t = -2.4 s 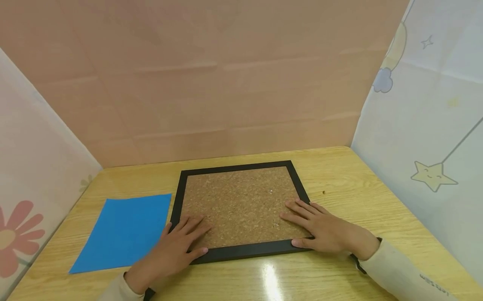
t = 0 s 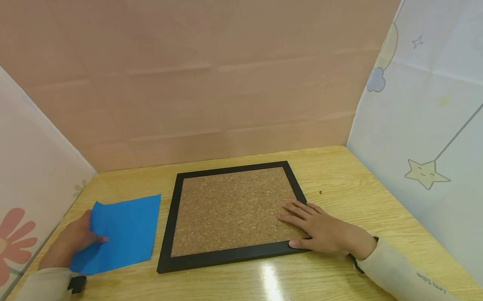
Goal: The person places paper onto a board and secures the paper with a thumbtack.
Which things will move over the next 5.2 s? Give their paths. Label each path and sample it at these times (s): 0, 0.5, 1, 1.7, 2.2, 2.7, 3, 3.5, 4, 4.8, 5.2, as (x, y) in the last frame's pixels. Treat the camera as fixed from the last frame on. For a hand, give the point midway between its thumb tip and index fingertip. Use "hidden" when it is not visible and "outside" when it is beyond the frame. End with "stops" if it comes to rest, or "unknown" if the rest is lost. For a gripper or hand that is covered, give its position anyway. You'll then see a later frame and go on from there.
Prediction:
blue paper sheet: (120, 234) (119, 230) (117, 226) (115, 217) (133, 212) (151, 206) (162, 203) (188, 206) (207, 209) (225, 210) (226, 213)

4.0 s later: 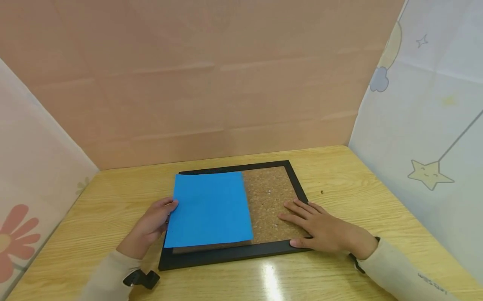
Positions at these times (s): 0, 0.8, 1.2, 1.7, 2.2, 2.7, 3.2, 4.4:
blue paper sheet: (209, 207) (226, 209) (227, 211) stops
left hand: (179, 203) (198, 204) (200, 205) (201, 206) (200, 204) (198, 201) (193, 202) (211, 243)

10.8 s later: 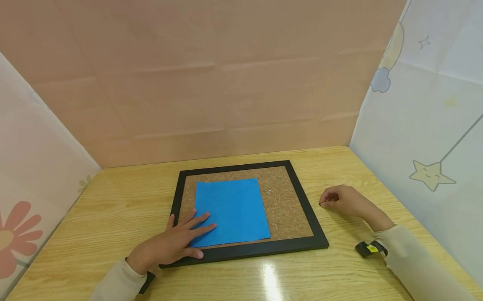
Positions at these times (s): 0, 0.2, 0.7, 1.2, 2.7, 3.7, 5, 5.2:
small brass thumbtack: (320, 204) (319, 204) (323, 194) (324, 193) (320, 192) (318, 183) stops
right hand: (327, 207) (326, 207) (331, 198) (331, 196) (327, 194) (327, 184) stops

